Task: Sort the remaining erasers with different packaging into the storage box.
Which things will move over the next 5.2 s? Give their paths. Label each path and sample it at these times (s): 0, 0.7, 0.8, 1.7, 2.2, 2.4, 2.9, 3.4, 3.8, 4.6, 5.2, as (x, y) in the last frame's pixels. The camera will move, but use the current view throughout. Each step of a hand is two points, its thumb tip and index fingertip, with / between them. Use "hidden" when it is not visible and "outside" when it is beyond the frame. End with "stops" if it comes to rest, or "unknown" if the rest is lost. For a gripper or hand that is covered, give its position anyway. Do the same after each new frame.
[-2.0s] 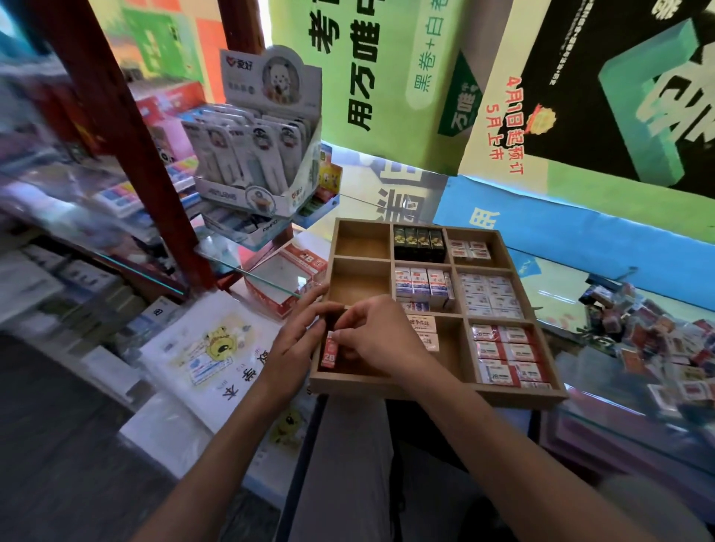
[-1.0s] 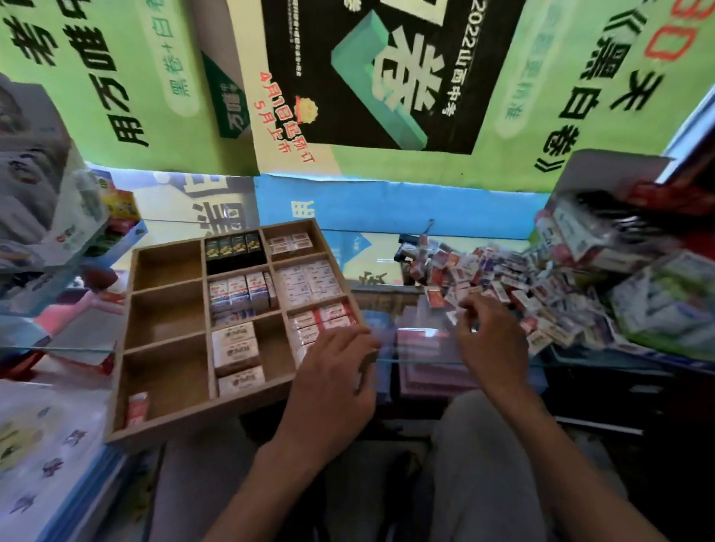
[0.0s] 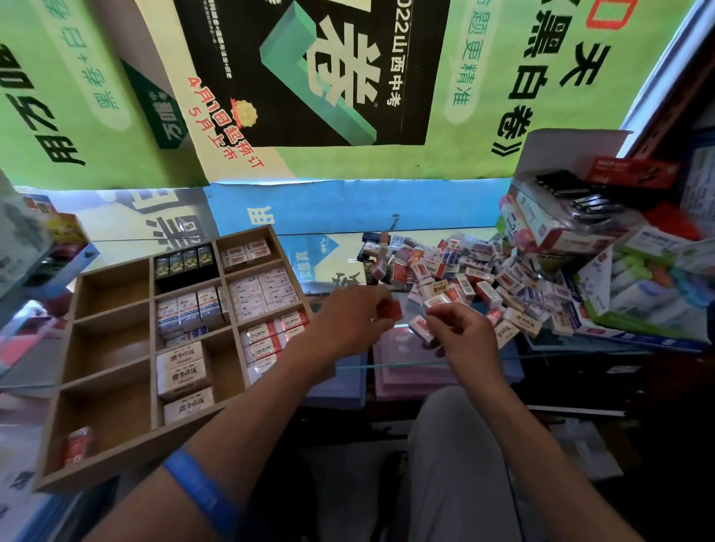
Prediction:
small white eraser with red label: (421, 329) (339, 317) (321, 318) (279, 315) (270, 324) (288, 312) (338, 303) (343, 308) (316, 315) (154, 393) (128, 332)
red and white eraser: (388, 310) (256, 293) (204, 304) (106, 346) (98, 353) (141, 336) (304, 344) (300, 347) (302, 356) stops
left hand: (394, 315)/(393, 303) (235, 295)/(253, 294) (195, 305)/(213, 302) (96, 348)/(108, 332) (90, 355)/(91, 337) (132, 346)/(126, 323) (298, 332)/(299, 324) (295, 346)/(294, 332) (300, 373)/(300, 338) (75, 427)/(69, 397) (47, 361)/(55, 336)
right hand: (427, 317)/(424, 314) (332, 335)/(330, 305) (310, 337)/(306, 311) (273, 319)/(275, 305) (267, 328)/(257, 311) (286, 315)/(276, 300) (342, 305)/(331, 293) (345, 309)/(338, 297) (319, 317)/(315, 306) (134, 395)/(118, 371) (114, 340)/(115, 323)

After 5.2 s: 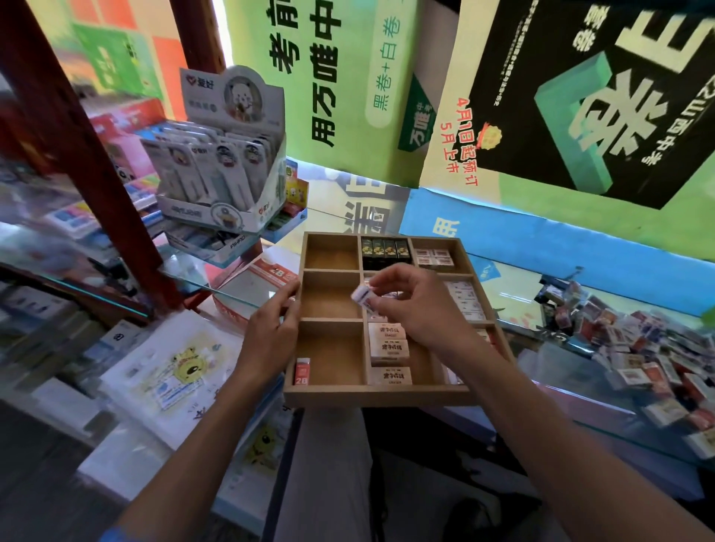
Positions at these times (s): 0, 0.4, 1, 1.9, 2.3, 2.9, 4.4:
small white eraser with red label: (365, 296) (313, 293) stops
left hand: (298, 295)/(300, 277) (297, 296)/(302, 278) (298, 295)/(304, 279) (380, 299)/(375, 286) (569, 391)/(573, 368) (636, 424)/(664, 382) (644, 427)/(648, 411)
right hand: (366, 300)/(368, 286) (314, 286)/(312, 283) (336, 295)/(324, 279) (463, 303)/(440, 294) (619, 361)/(605, 340) outside/(706, 439) (680, 430)/(700, 418)

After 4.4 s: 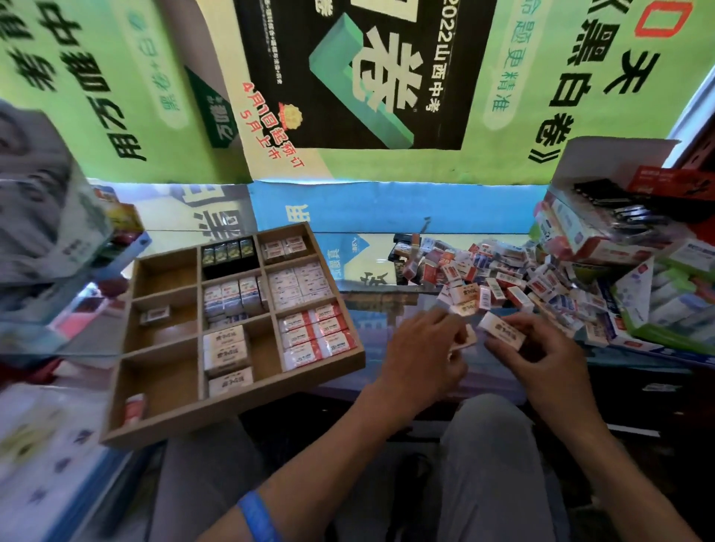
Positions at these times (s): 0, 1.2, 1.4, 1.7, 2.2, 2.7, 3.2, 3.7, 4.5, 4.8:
beige eraser with black lettering: (464, 339) (154, 334) (157, 337) (180, 342) (203, 356) (199, 356) hidden hidden hidden (216, 369)
beige eraser with black lettering: (502, 331) (212, 378) (208, 383) (213, 381) (251, 342) (260, 360) (284, 336) (281, 350) (248, 381) (228, 388)
left hand: (460, 350)/(461, 335) (173, 342)/(170, 336) (178, 346)/(172, 339) (204, 354)/(195, 339) (223, 380)/(222, 350) (228, 376)/(246, 355) (241, 377)/(268, 374) (243, 362)/(263, 375) (242, 362)/(261, 365) (230, 362)/(249, 353)
right hand: (485, 342)/(496, 327) (231, 371)/(219, 365) (218, 373)/(214, 368) (225, 339)/(223, 314) (263, 342)/(256, 333) (271, 357)/(260, 349) (292, 341)/(286, 329) (289, 352)/(286, 339) (262, 377)/(246, 376) (249, 389)/(238, 388)

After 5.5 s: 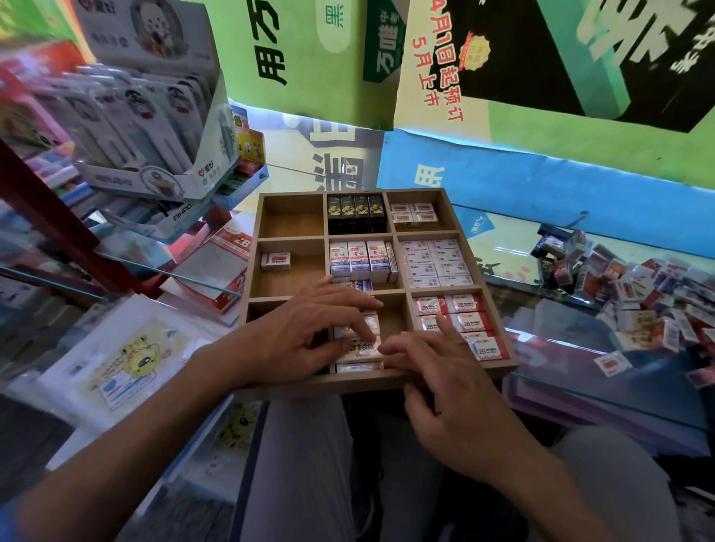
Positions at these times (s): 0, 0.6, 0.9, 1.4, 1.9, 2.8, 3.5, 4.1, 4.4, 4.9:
beige eraser with black lettering: (360, 350) (358, 348) (369, 324) (369, 324) (369, 324) (369, 324) (369, 324) (369, 324) hidden hidden
beige eraser with black lettering: (356, 368) (347, 367) (353, 365) (367, 343) (367, 343) (367, 343) (367, 343) (367, 343) hidden hidden
beige eraser with black lettering: hidden hidden hidden hidden hidden hidden (631, 347) (602, 341) (436, 330) (379, 321)
left hand: (351, 342)/(369, 339) (351, 340)/(369, 337) (348, 340)/(368, 339) (373, 374)/(365, 328) (366, 372)/(362, 315) (564, 385)/(571, 349) (575, 393)/(577, 332) (469, 344)/(472, 310) (361, 321)/(366, 294) (360, 322)/(361, 296)
right hand: (404, 392)/(378, 354) (400, 398)/(367, 359) (408, 392)/(373, 346) (406, 380)/(411, 366) (411, 373)/(404, 350) (670, 380)/(670, 349) (641, 388)/(619, 340) (590, 357)/(605, 341) (424, 338)/(431, 321) (383, 318)/(384, 314)

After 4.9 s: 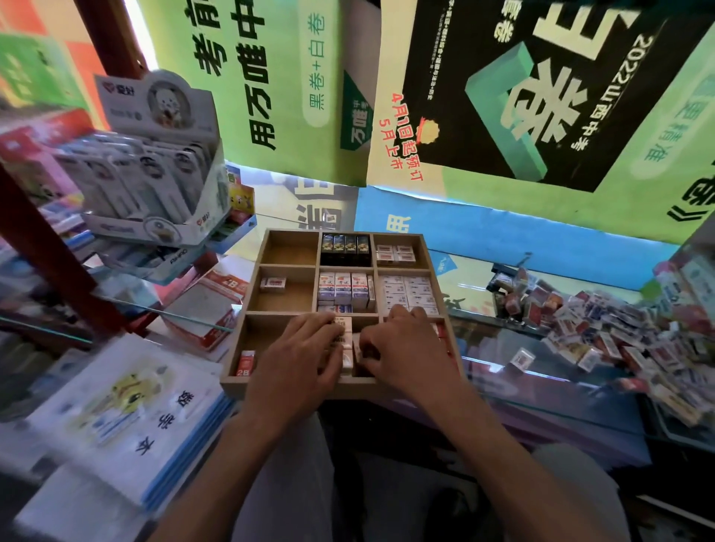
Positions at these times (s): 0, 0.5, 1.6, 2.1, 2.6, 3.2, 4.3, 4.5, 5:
beige eraser with black lettering: hidden hidden (539, 371) (399, 338) (361, 339) (363, 340) (362, 340) (361, 338) hidden
left hand: (341, 349)/(342, 327) (341, 345)/(342, 330) (342, 346)/(342, 332) (346, 345)/(344, 333) (343, 346)/(341, 337) (347, 347)/(345, 337) (342, 346)/(340, 338) (342, 343)/(341, 337) (389, 347)/(380, 332)
right hand: (360, 344)/(361, 342) (359, 343)/(357, 339) (529, 385)/(539, 380) (391, 359)/(398, 338) (359, 350)/(358, 330) (366, 350)/(360, 325) (359, 329)/(366, 329) (369, 347)/(360, 343) (613, 364)/(611, 349)

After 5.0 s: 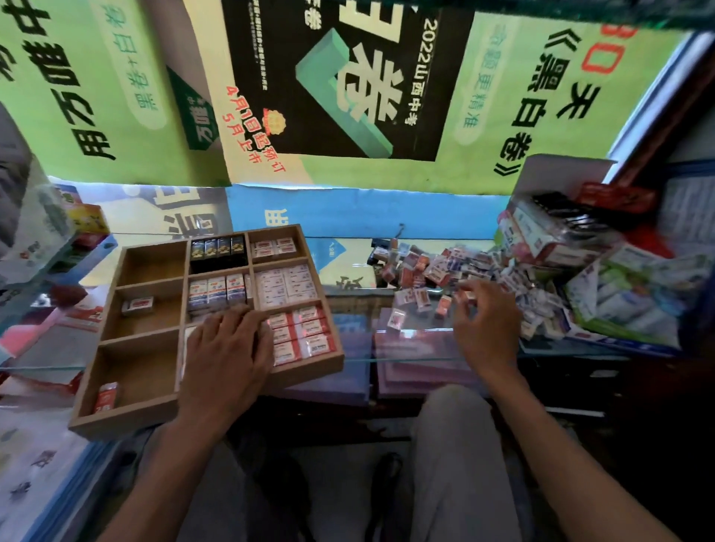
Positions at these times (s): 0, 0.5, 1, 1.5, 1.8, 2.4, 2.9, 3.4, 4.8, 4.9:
beige eraser with black lettering: hidden (474, 331) (247, 333) (244, 331) (238, 335) stops
beige eraser with black lettering: hidden hidden hidden hidden hidden hidden hidden (498, 330) (418, 342) (387, 335)
left hand: (266, 339)/(262, 327) (256, 331)/(260, 323) (206, 349)/(215, 336) (208, 342)/(217, 338) (320, 345)/(325, 331) (440, 384)/(442, 349) (440, 384)/(443, 348) (448, 381)/(451, 341) (434, 362)/(416, 338) (398, 356)/(381, 334)
right hand: (463, 305)/(462, 292) (467, 341)/(471, 331) (238, 349)/(246, 345) (246, 338)/(244, 334) (370, 313)/(362, 310) (499, 337)/(504, 315) (495, 330)/(503, 295) (499, 342)/(496, 327) (473, 335)/(468, 326) (440, 332)/(434, 323)

